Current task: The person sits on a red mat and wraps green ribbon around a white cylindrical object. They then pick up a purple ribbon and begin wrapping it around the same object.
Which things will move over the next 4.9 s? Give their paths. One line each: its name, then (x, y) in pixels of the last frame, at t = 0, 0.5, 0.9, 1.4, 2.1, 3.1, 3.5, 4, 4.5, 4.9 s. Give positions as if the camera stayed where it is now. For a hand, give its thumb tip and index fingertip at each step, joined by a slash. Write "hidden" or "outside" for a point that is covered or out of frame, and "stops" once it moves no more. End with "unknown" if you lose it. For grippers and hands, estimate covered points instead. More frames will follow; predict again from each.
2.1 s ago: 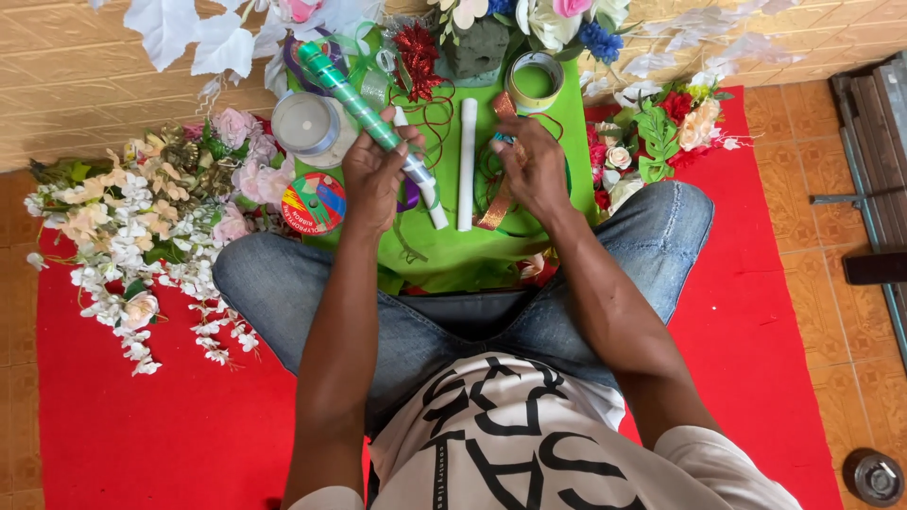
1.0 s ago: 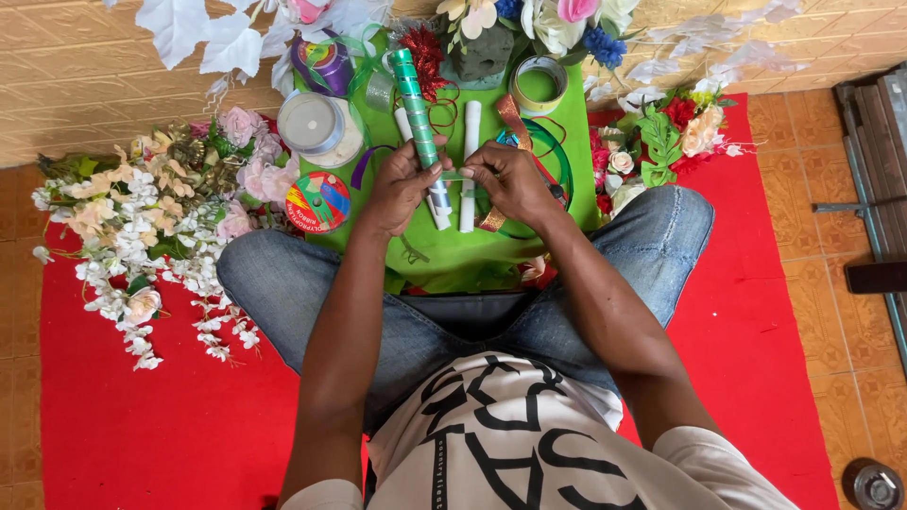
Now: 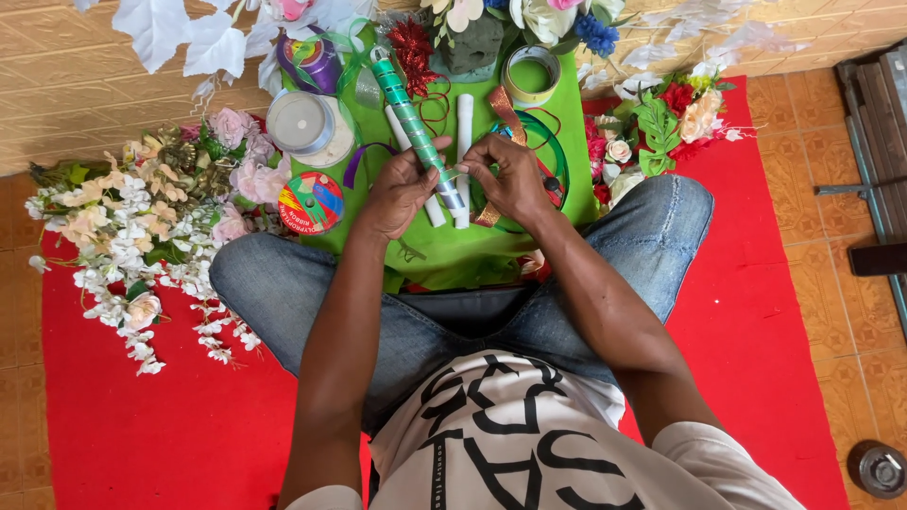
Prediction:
white tube wrapped in green ribbon: (419, 137) (413, 139) (410, 140) (401, 135) (395, 144) (399, 147) (401, 147) (377, 143) (379, 144) (394, 147)
left hand: (439, 169)/(445, 140) (439, 173)/(443, 139) (443, 176)/(445, 141) (436, 168)/(432, 134) (441, 165)/(433, 139) (439, 159)/(429, 140) (434, 163)/(429, 144) (413, 151)/(405, 136) (416, 152)/(407, 137) (426, 156)/(419, 139)
right hand: (459, 164)/(466, 163) (455, 175)/(452, 156) (455, 179)/(447, 149) (465, 164)/(459, 142) (459, 164)/(458, 138) (484, 137)/(474, 142) (499, 129)/(473, 143) (456, 179)/(445, 176) (459, 170)/(459, 157) (453, 168)/(450, 156)

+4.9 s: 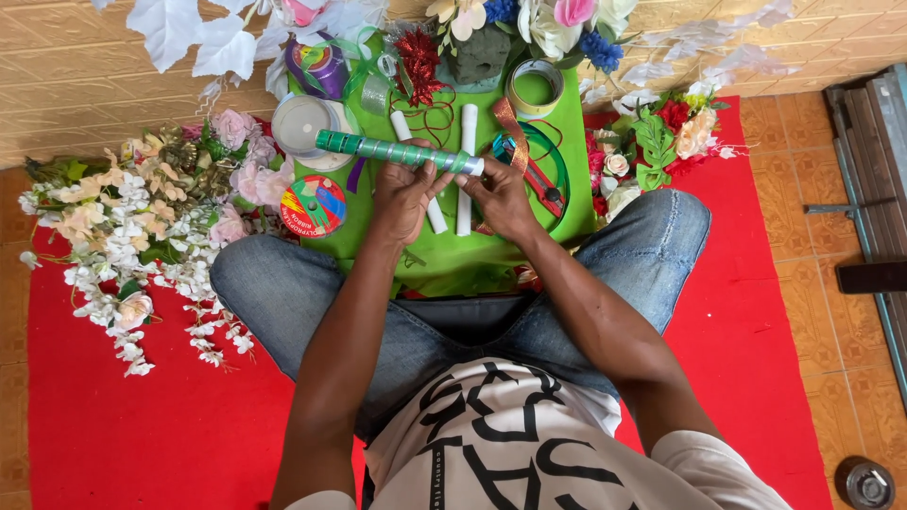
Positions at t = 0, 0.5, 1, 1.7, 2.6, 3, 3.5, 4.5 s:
right hand: (457, 176)/(455, 164) (462, 177)/(467, 164) (456, 178)/(450, 168) (459, 181)/(472, 167) (479, 164)/(474, 143) (462, 181)/(459, 160) (463, 176)/(460, 162) (461, 185)/(458, 170)

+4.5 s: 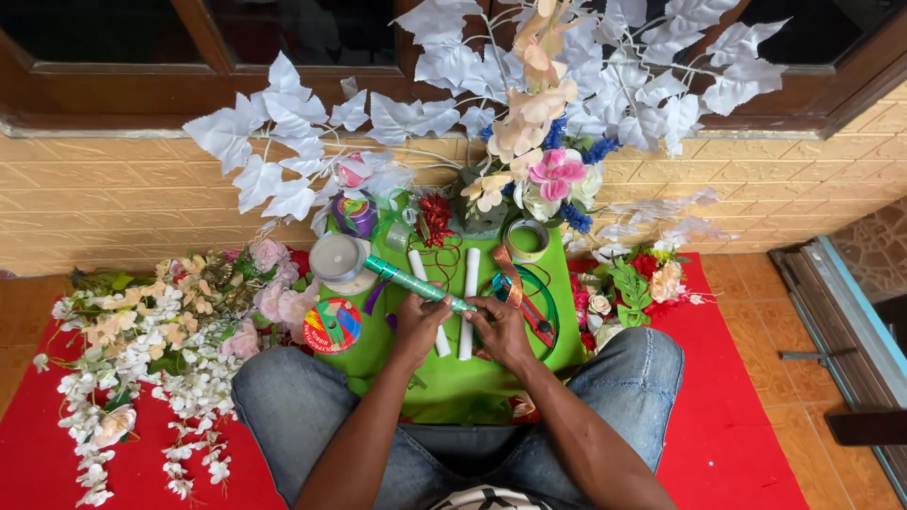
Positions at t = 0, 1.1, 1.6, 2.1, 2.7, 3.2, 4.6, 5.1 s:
white tube wrapped in green ribbon: (419, 286) (414, 287) (401, 284) (398, 288) (405, 288) stops
left hand: (451, 298)/(442, 288) (459, 306)/(434, 283) (453, 297)/(427, 270) (453, 297)/(427, 271) (458, 306)/(436, 271) (464, 311)/(442, 274) (460, 308)/(447, 285) (463, 311)/(450, 287)
right hand: (466, 312)/(465, 299) (460, 315)/(460, 303) (469, 309)/(479, 278) (464, 314)/(469, 305) (472, 305)/(479, 301) (468, 310)/(473, 300) (465, 312)/(472, 300) (467, 311)/(479, 293)

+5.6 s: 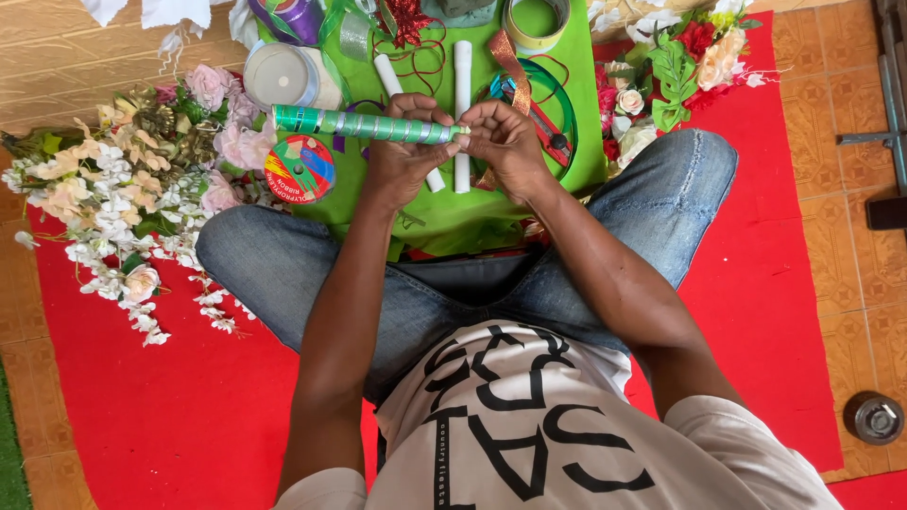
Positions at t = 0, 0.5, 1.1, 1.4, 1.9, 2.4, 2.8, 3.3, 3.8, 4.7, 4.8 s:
white tube wrapped in green ribbon: (370, 126) (368, 124) (376, 106) (362, 98) (324, 123) (322, 125) (328, 133) (358, 132) (354, 133) (342, 118) (342, 118)
purple ribbon strip: (337, 137) (337, 137) (337, 137) (337, 137) (337, 137) (396, 130) (462, 86) (481, 104) (483, 105) (449, 112) (442, 124)
left hand: (460, 150)/(432, 107) (461, 153)/(436, 110) (452, 150)/(429, 106) (443, 138)/(422, 101) (376, 177)/(347, 153) (374, 181)/(348, 159) (377, 178)/(351, 163) (386, 176)/(359, 158) (376, 150)/(342, 132) (443, 127)/(444, 129) (435, 122)/(434, 125)
right hand: (456, 142)/(465, 119) (465, 133)/(462, 120) (478, 112)/(459, 117) (480, 112)/(461, 121) (461, 133)/(458, 135) (418, 167)/(407, 164) (494, 80)/(494, 79) (521, 74)/(521, 72) (514, 79)/(515, 78) (464, 152)/(464, 151) (465, 150)/(465, 151)

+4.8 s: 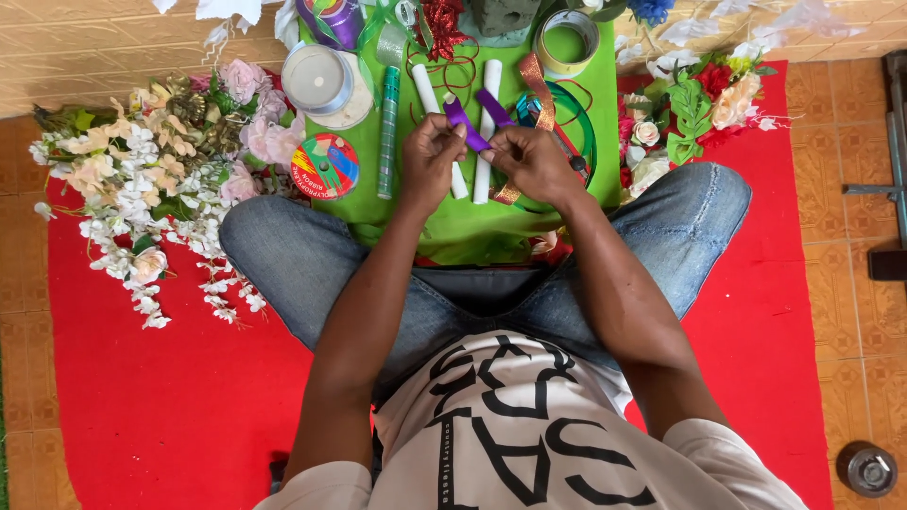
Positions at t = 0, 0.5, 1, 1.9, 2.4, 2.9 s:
purple ribbon strip: (469, 130) (460, 120) (470, 112) (363, 94) (385, 94) (472, 140)
left hand: (462, 128)/(460, 131) (422, 105)/(418, 107) (422, 104)/(421, 108) (295, 87)/(295, 89) (351, 89)/(349, 87) (473, 138)/(469, 139)
right hand: (488, 158)/(488, 158) (498, 133)/(503, 138) (521, 116)/(518, 119) (604, 75)/(596, 73) (557, 97)/(549, 84) (503, 134)/(497, 112)

